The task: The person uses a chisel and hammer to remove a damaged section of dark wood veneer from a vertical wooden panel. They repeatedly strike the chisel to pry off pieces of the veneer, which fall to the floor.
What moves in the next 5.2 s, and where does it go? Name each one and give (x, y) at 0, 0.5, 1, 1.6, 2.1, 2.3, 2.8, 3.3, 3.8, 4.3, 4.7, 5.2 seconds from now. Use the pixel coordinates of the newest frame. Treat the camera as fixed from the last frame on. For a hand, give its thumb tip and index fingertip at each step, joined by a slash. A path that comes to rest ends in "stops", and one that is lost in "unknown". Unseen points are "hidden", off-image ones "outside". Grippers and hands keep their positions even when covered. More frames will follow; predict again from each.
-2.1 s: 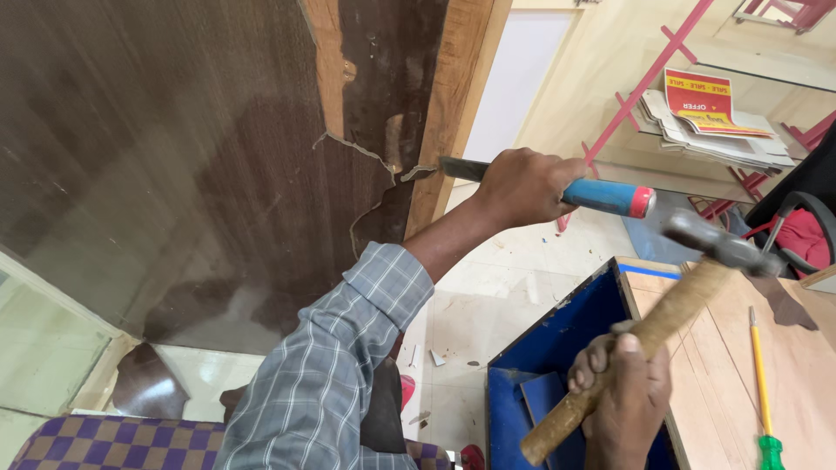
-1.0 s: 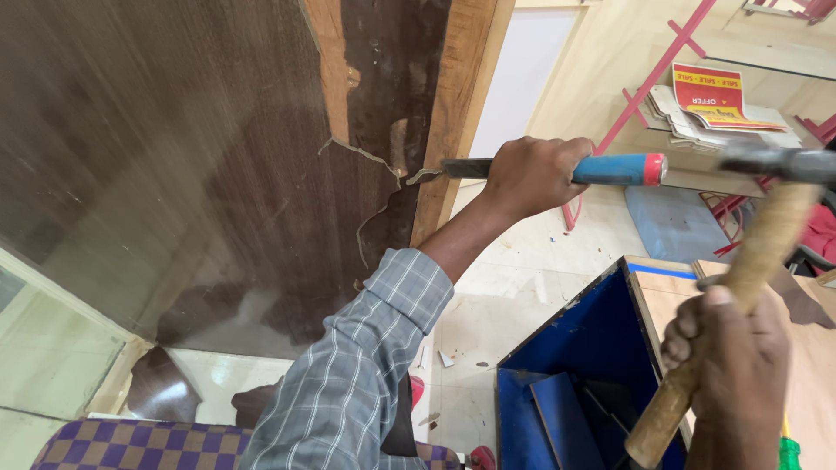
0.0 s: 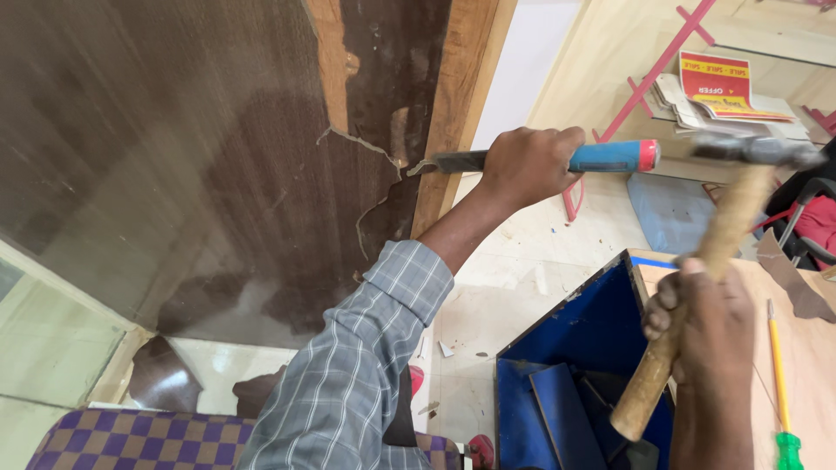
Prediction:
chisel with blue and red handle: (543, 159) (557, 159) (528, 152) (551, 187) (549, 182) (552, 179) (546, 167) (548, 162) (542, 162) (543, 158) (537, 162) (510, 184)
ball-peen hammer with wooden handle: (707, 265) (715, 285) (654, 280) (705, 323) (686, 315) (657, 311) (692, 295) (666, 285) (703, 274) (678, 276) (661, 276) (661, 272)
left hand: (583, 162)/(570, 150) (598, 166)/(586, 144) (571, 155)/(551, 141) (586, 199)/(573, 185) (580, 194)/(583, 166) (584, 193)/(580, 169) (577, 172)/(576, 152) (585, 166)/(579, 146) (579, 169)/(567, 153) (582, 161)/(566, 151) (575, 165)/(560, 155) (547, 193)/(544, 177)
right hand: (691, 261)/(683, 268) (702, 281)/(693, 281) (637, 280)/(631, 286) (686, 328)/(678, 323) (658, 326)/(654, 322) (636, 311)/(630, 316) (676, 291)/(667, 296) (649, 279)/(649, 285) (685, 269)/(681, 275) (659, 269)/(656, 280) (645, 268)/(642, 274) (649, 264)/(643, 270)

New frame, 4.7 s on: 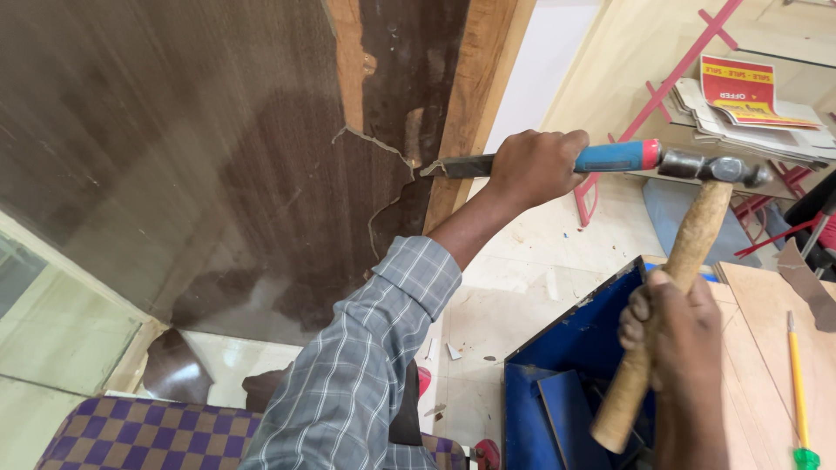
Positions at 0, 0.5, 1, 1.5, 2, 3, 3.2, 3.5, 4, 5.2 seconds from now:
chisel with blue and red handle: (549, 162) (521, 184) (468, 285) (499, 76) (510, 68) (488, 95) (488, 101) (496, 102) (496, 108) (492, 177)
ball-peen hammer with wooden handle: (673, 281) (673, 277) (539, 390) (479, 383) (485, 358) (646, 224) (621, 210) (688, 167) (647, 187) (593, 274)
left hand: (587, 166)/(572, 155) (557, 194)/(555, 178) (489, 302)/(475, 273) (511, 113)/(515, 50) (542, 91)/(530, 47) (514, 109)/(494, 75) (513, 114)/(493, 84) (516, 125)/(493, 90) (513, 135)/(491, 96) (491, 192)/(480, 167)
right hand: (656, 273)/(653, 279) (661, 268)/(654, 275) (520, 399)/(519, 393) (468, 407)/(466, 411) (471, 370)/(468, 374) (614, 272)/(605, 253) (611, 228)/(601, 221) (662, 201)/(652, 201) (628, 202)/(622, 213) (582, 290)/(567, 277)

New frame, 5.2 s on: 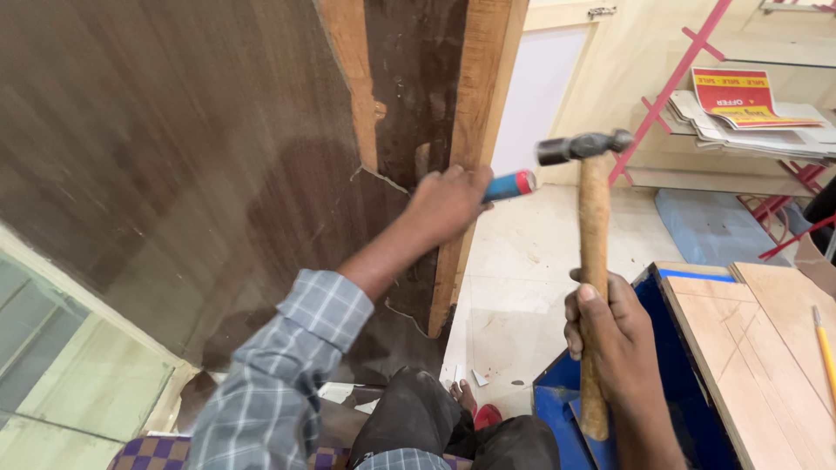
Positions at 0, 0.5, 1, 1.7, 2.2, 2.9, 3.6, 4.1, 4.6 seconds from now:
chisel with blue and red handle: (491, 191) (483, 249) (468, 254) (445, 273) (442, 273) (493, 267) (450, 261) (445, 257) (444, 257)
ball-peen hammer with wooden handle: (594, 272) (566, 281) (545, 272) (532, 307) (525, 305) (575, 316) (526, 348) (570, 383) (556, 339)
broken piece of dark veneer: hidden hidden hidden (374, 198) (351, 244) (286, 400) stops
left hand: (492, 205)/(480, 183) (480, 249)/(482, 243) (464, 260)/(464, 226) (404, 223)/(377, 201) (350, 261)/(349, 272) (456, 291)/(457, 278) (465, 274)/(454, 266) (460, 267)/(450, 262) (456, 270)/(447, 262)
right hand: (584, 288)/(571, 278) (537, 289)/(549, 287) (516, 269)/(527, 274) (491, 312)/(509, 312) (487, 311)/(503, 310) (549, 308)/(557, 315) (524, 339)/(514, 343) (562, 387)/(574, 376) (547, 342)/(537, 321)

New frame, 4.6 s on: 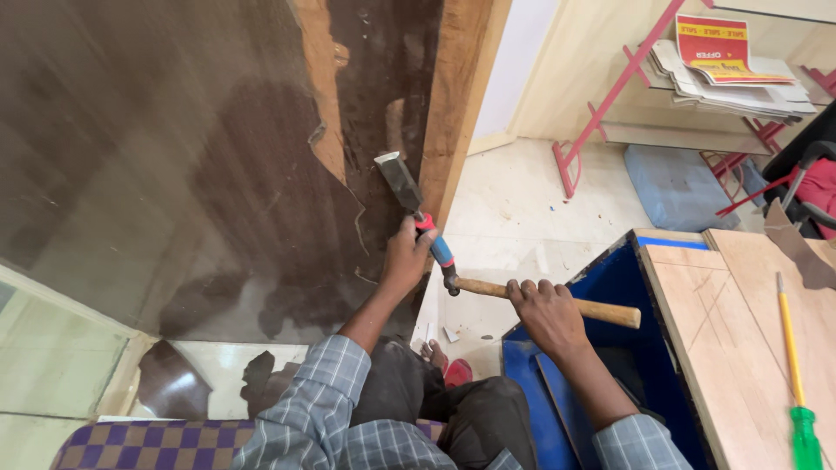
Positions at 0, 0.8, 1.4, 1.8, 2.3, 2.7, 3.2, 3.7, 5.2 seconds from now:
chisel with blue and red handle: (421, 218) (420, 223) (432, 225) (430, 223) (433, 209) (443, 106) (464, 87) (478, 85) (473, 73)
ball-peen hammer with wooden handle: (536, 300) (542, 322) (536, 322) (532, 328) (530, 335) (526, 310) (551, 291) (574, 287) (573, 282)
left hand: (434, 231)/(424, 223) (431, 240)/(422, 229) (439, 243)/(429, 230) (436, 240)/(428, 229) (439, 227)/(432, 214) (443, 131)/(440, 120) (469, 108)/(456, 100) (480, 110)/(469, 99) (477, 98)/(468, 91)
right hand: (526, 304)/(516, 282) (529, 326)/(521, 312) (527, 325)/(516, 305) (522, 331)/(511, 311) (518, 336)/(512, 323) (519, 322)/(535, 300) (522, 293)/(535, 267) (537, 288)/(549, 266) (533, 287)/(538, 253)

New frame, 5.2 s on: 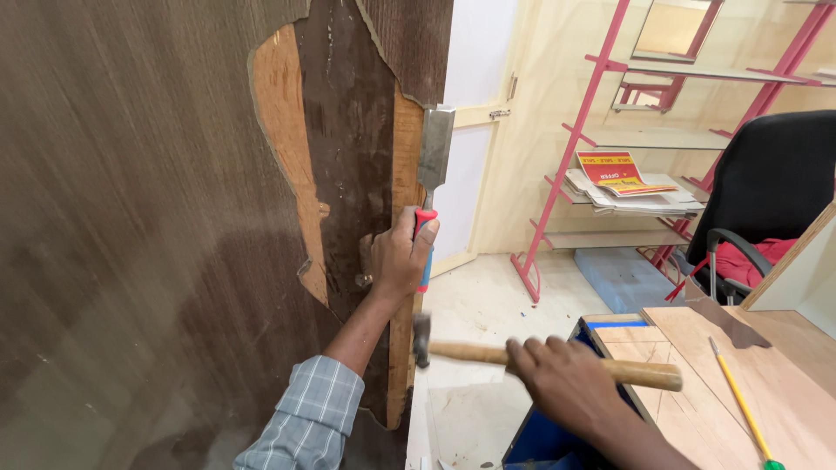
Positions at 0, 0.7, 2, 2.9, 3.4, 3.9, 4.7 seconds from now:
ball-peen hammer with wooden handle: (546, 362) (551, 337) (540, 338) (543, 355) (543, 346) (557, 338) (547, 350)
right hand: (513, 372)/(510, 340) (526, 347)/(520, 317) (521, 343)/(514, 318) (518, 367)/(516, 334) (517, 356)/(516, 327) (526, 352)/(526, 321) (516, 372)/(519, 340)

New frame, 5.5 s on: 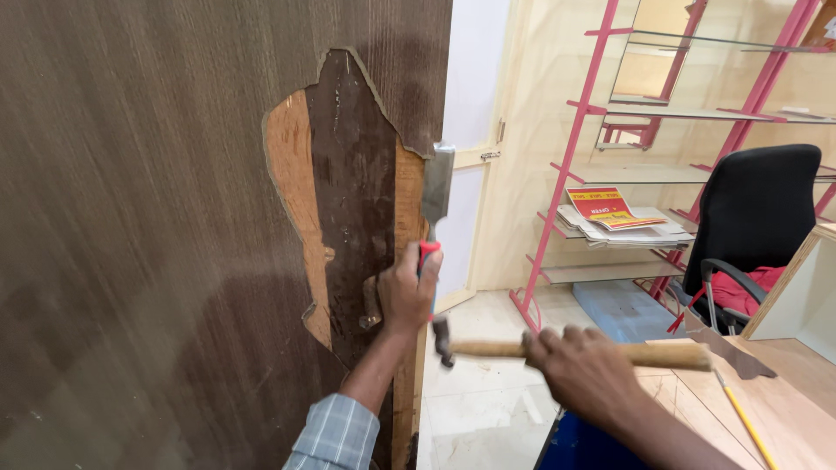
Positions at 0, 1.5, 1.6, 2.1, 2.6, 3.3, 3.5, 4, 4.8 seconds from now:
chisel with blue and red handle: (431, 236) (350, 177) (358, 175) (360, 186) (363, 179) (354, 165) (353, 165) (357, 162) (361, 155)
ball-peen hammer with wooden handle: (568, 352) (458, 448) (464, 432) (388, 339) (389, 330) (407, 301) (391, 324) (361, 327) (351, 319)
left hand: (441, 256)/(434, 251) (357, 200)/(327, 191) (362, 206)/(328, 195) (371, 211)/(338, 197) (374, 202)/(337, 191) (366, 187)/(325, 179) (365, 183)/(324, 172) (369, 184)/(328, 175) (370, 177)/(328, 167)
right hand: (540, 366)/(527, 337) outside/(480, 449) (464, 451)/(472, 418) (373, 346)/(385, 328) (370, 340)/(395, 331) (383, 311)/(409, 305) (379, 322)/(388, 320) (340, 330)/(358, 322) (327, 329)/(347, 315)

